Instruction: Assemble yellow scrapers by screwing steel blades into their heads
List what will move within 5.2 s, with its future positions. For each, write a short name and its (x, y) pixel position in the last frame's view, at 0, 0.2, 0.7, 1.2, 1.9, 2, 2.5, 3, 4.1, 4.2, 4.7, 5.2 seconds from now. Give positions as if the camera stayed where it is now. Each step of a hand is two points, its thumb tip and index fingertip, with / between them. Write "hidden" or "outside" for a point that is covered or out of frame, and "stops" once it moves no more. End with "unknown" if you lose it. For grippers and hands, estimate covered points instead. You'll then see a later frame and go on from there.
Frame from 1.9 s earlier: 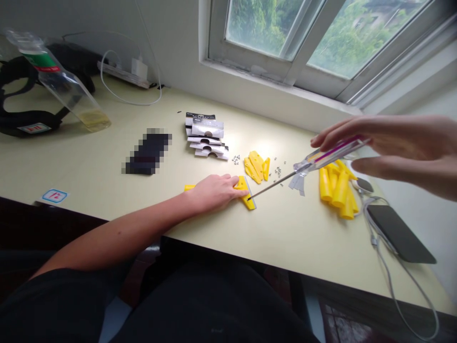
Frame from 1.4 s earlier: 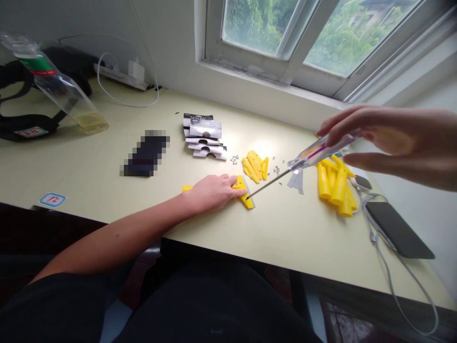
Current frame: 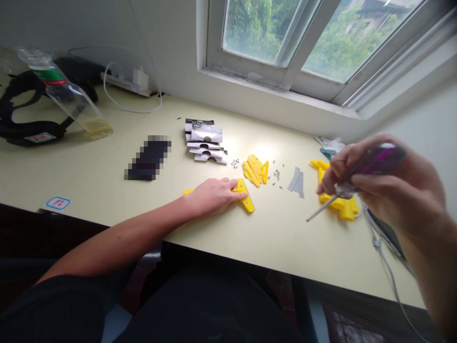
screwdriver with clear purple handle: (353, 183) (293, 187) (257, 194) (269, 194) (257, 180) (254, 182) (286, 172) (284, 177) (356, 155) (300, 182) (295, 166) (309, 177)
yellow T-shaped scraper handle: (230, 191) (233, 188) (224, 177) (231, 181) (232, 177) (231, 178) (231, 184) (255, 172) (291, 170) (291, 170) (291, 167) (328, 180)
steel scraper blade: hidden (250, 203) (247, 193) (251, 203) (251, 203) (251, 203) (251, 203) (251, 203) (250, 198) stops
left hand: (236, 198)/(246, 196) (236, 191)/(249, 188) (223, 183)/(227, 175) (230, 188)/(232, 181) (230, 186)/(233, 178) (230, 187)/(233, 178) (232, 191)/(235, 182) (249, 185)/(248, 181) (254, 212)/(252, 176) (252, 212)/(251, 176) (249, 207)/(251, 175) (249, 207)/(251, 176)
right hand: (345, 171)/(351, 165) (281, 195)/(281, 190) (252, 212)/(244, 192) (244, 191)/(249, 184) (245, 187)/(251, 189) (246, 188)/(256, 191) (284, 177)/(289, 178) (263, 181)/(264, 177) (332, 167)/(339, 161) (294, 187)/(295, 181) (293, 173)/(296, 168) unknown

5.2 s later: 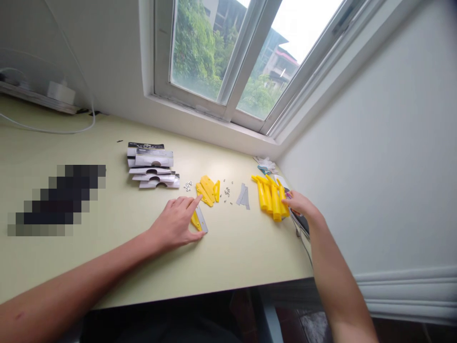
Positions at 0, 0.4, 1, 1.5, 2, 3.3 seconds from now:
screwdriver with clear purple handle: (250, 191) (260, 200) (212, 212) (218, 213) (246, 192) (258, 230)
yellow T-shaped scraper handle: (262, 192) (284, 198) stops
yellow scraper clamp plate: (196, 220) (196, 217) (196, 214) (198, 214) (193, 198) (207, 195)
steel scraper blade: (202, 219) (203, 215) (201, 213) (209, 221) (240, 196) (249, 197)
left hand: (203, 230)/(203, 198) (202, 231)/(205, 194) (201, 232)/(203, 190) (201, 232)/(201, 186) (198, 212)/(198, 180) (182, 221)/(190, 203)

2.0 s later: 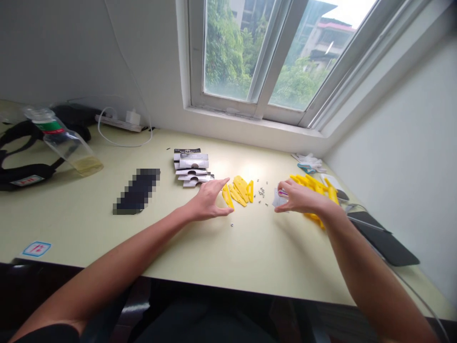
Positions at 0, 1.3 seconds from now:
screwdriver with clear purple handle: (283, 193) (300, 236)
yellow scraper clamp plate: (227, 196) (241, 194)
steel scraper blade: (277, 197) (287, 198)
left hand: (232, 210)/(232, 180) (219, 217)/(224, 202)
right hand: (277, 208)/(282, 197) (246, 221)/(248, 214)

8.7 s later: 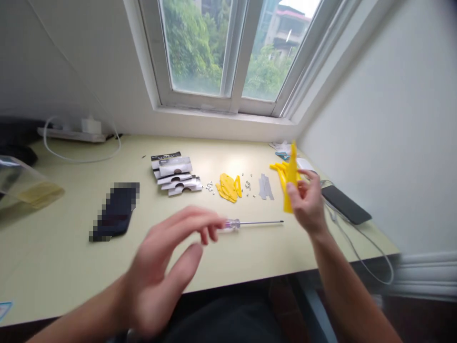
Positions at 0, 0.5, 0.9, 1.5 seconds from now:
screwdriver with clear purple handle: (244, 225) (235, 227) (277, 214) (282, 216)
yellow T-shaped scraper handle: (291, 179) (192, 202) (196, 212) (200, 215)
right hand: (288, 187)/(296, 175) (236, 229)/(225, 219) (274, 205)/(270, 194) (265, 194)/(256, 181)

